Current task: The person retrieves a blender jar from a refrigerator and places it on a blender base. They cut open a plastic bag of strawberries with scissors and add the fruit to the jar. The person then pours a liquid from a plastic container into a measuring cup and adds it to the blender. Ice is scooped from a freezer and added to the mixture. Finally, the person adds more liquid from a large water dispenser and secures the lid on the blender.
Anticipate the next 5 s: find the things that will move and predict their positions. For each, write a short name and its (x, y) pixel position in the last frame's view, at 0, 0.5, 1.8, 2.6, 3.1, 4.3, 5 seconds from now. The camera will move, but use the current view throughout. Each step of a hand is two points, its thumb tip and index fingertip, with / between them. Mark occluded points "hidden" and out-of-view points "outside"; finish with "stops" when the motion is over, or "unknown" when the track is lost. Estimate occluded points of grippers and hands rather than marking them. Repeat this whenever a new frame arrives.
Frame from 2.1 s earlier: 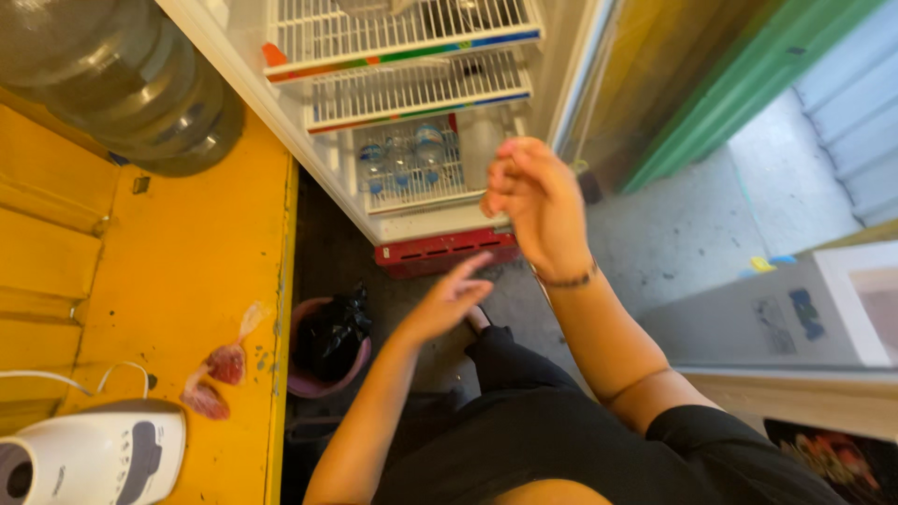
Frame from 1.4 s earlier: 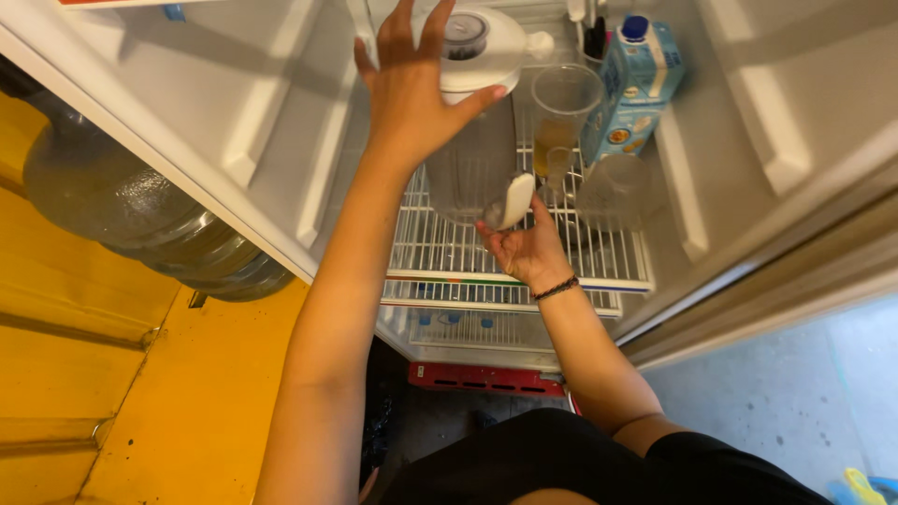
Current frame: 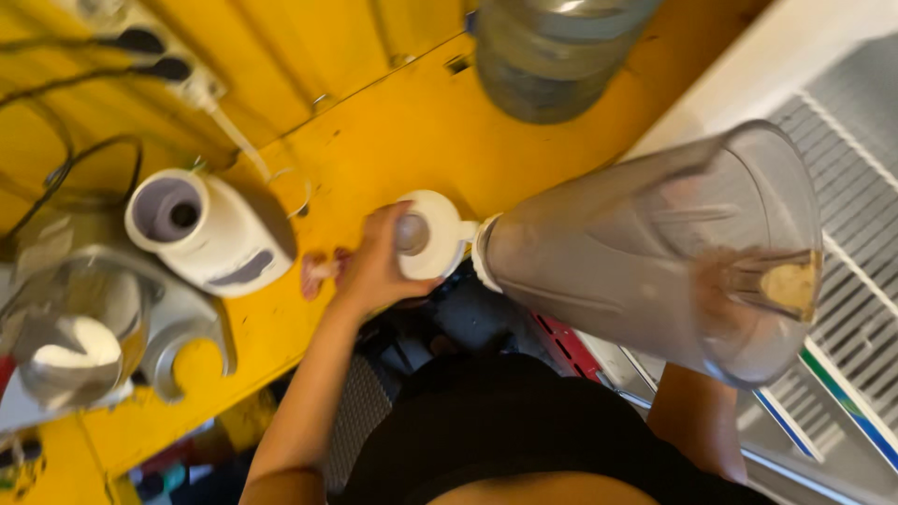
clear blender jar: (652, 255) (303, 136) (132, 190) (135, 195) (77, 200) stops
white blender lid: (427, 236) (388, 244) (344, 240) (344, 240) (416, 243) outside (80, 73)
left hand: (437, 282)/(410, 203) (427, 278)/(414, 223) (239, 214)/(148, 249) (238, 209)/(138, 246) (275, 237)/(172, 262) outside (60, 56)/outside
right hand: (743, 251)/(743, 235) (360, 152)/(355, 108) (133, 124)/(144, 105) (117, 141)/(128, 117) (415, 233)/(438, 203) unknown

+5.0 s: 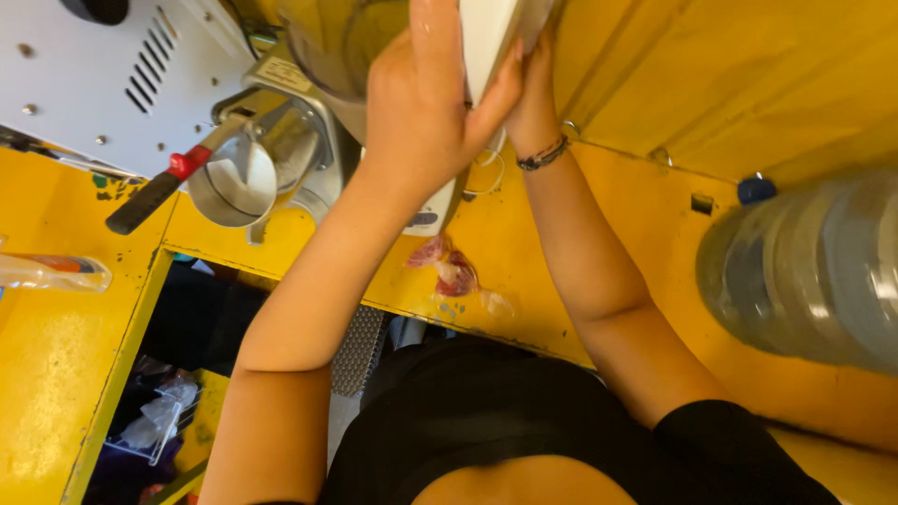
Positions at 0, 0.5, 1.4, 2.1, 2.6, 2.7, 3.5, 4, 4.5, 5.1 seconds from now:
white blender lid: (494, 42) (463, 22) stops
black-handled scissors: hidden hidden hidden hidden hidden hidden outside (565, 322) (517, 293) (409, 263)
small plastic bag of strawberries: (455, 276) (455, 276) (455, 276) (455, 276) (455, 276) (455, 276) (455, 276) (455, 276) (455, 276) (421, 282)
left hand: (518, 48)/outside (560, 313)/(508, 251) outside outside outside outside outside (556, 354)/(561, 337) (434, 271)/(434, 242) (400, 269)/(402, 260)
right hand: (515, 29)/outside (599, 273)/(630, 251) outside outside unknown

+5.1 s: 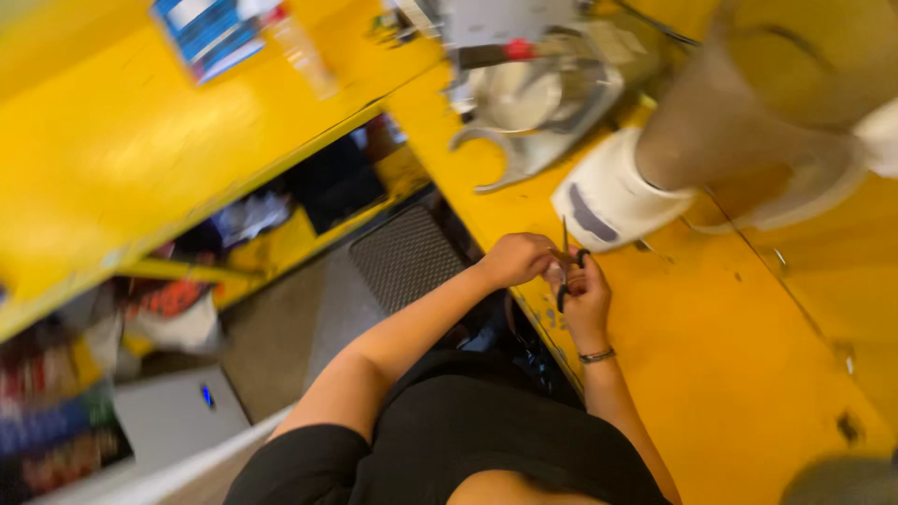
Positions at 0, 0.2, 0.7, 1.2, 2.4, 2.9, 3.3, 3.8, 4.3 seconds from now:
black-handled scissors: (568, 262) (533, 253) (546, 234) (559, 244) (512, 233) stops
small plastic bag of strawberries: (554, 268) (521, 258) (499, 266) (487, 270) (259, 257) (167, 229) (166, 242) (208, 277) (266, 310)
small plastic bag of strawberries: (552, 285) (543, 278) (519, 262) (583, 294) stops
folded banknote: hidden hidden hidden hidden hidden hidden hidden (170, 196) (339, 219)
left hand: (546, 260)/(553, 255) (515, 253)/(520, 244) (496, 255)/(502, 241) (490, 258)/(490, 259) (227, 245)/(234, 233) (119, 218)/(121, 206) (116, 231)/(118, 221) (180, 273)/(172, 276) (244, 308)/(239, 318)
right hand: (551, 276)/(565, 253) (525, 275)/(529, 241) (525, 255)/(531, 246) (552, 268)/(577, 256) (313, 95)/(322, 94) outside unknown

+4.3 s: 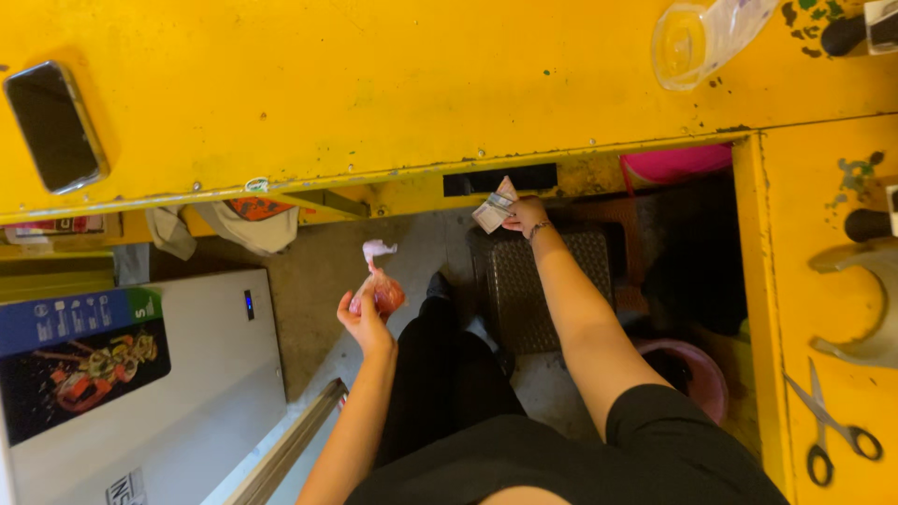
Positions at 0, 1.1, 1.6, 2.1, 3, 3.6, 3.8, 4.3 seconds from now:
black-handled scissors: (828, 425) (828, 425) (830, 417) (829, 494) outside outside outside outside
small plastic bag of strawberries: (380, 293) (592, 356) (713, 482) (712, 472) outside outside (694, 483) (671, 486)
folded banknote: (495, 206) (514, 162) stops
left hand: (366, 291)/(349, 293) (620, 343)/(622, 354) (732, 449)/(735, 463) (735, 452)/(731, 457) outside (763, 494)/(764, 498) (719, 463)/(715, 466) (697, 471)/(687, 481)
right hand: (501, 200)/(498, 198) (640, 386)/(629, 371) (854, 494)/(891, 481) outside outside outside outside outside

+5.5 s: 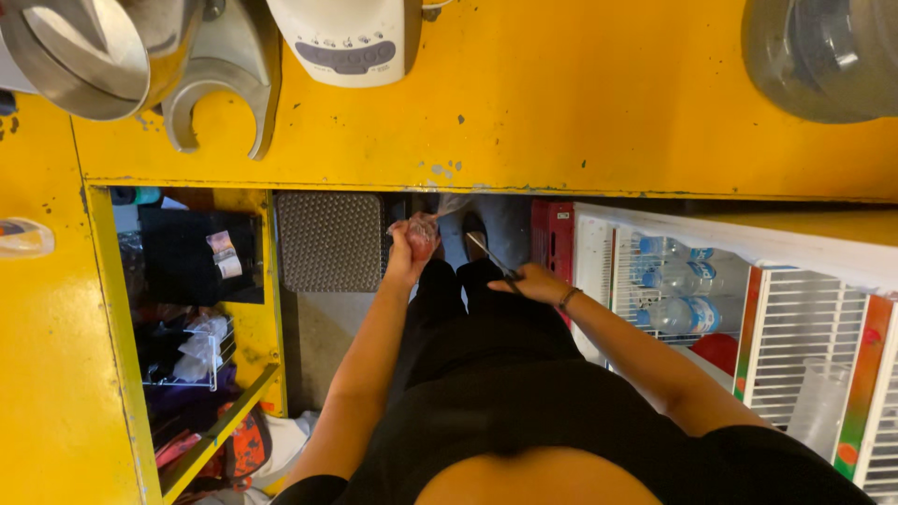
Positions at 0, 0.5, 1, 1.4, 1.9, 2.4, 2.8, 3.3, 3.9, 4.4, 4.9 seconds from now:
black-handled scissors: (501, 267) (470, 237) (484, 238) (493, 220) (503, 203) (509, 142) (507, 124) (512, 123) stops
small plastic bag of strawberries: (420, 238) (442, 230) (451, 228) (460, 218) (457, 238) (424, 254) (401, 210) (346, 181) outside outside outside
left hand: (403, 219)/(421, 212) (427, 211)/(445, 205) (437, 207)/(456, 206) (456, 186)/(470, 196) (454, 213)/(469, 222) (406, 233)/(431, 237) (359, 191)/(390, 163) (278, 159)/(337, 103) unknown
right hand: (492, 281)/(519, 289) (462, 257)/(496, 266) (474, 250)/(503, 264) (480, 222)/(503, 239) (487, 213)/(508, 190) (513, 177)/(539, 147) (525, 137)/(538, 112) (479, 143)/(470, 121) unknown

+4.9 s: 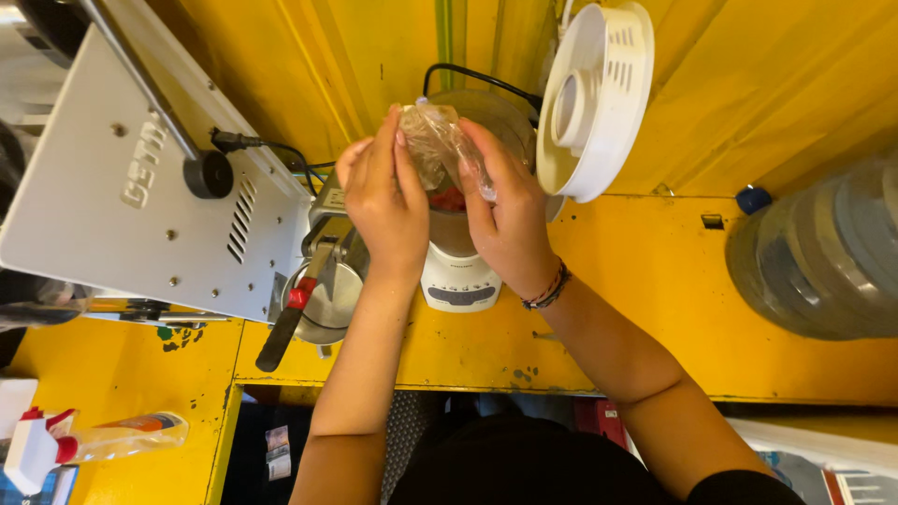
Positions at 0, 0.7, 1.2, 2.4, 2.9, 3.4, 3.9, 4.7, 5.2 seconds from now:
small plastic bag of strawberries: (438, 143) (551, 328) (645, 449) hidden hidden hidden hidden hidden hidden
left hand: (402, 141)/(397, 111) (541, 375)/(506, 344) (571, 452)/(551, 414) (644, 476)/(651, 449) (820, 500)/(862, 484) outside outside outside outside
right hand: (464, 165)/(467, 124) (565, 331)/(562, 303) (667, 446)/(663, 431) (624, 470)/(612, 458) outside/(765, 483) outside outside outside outside

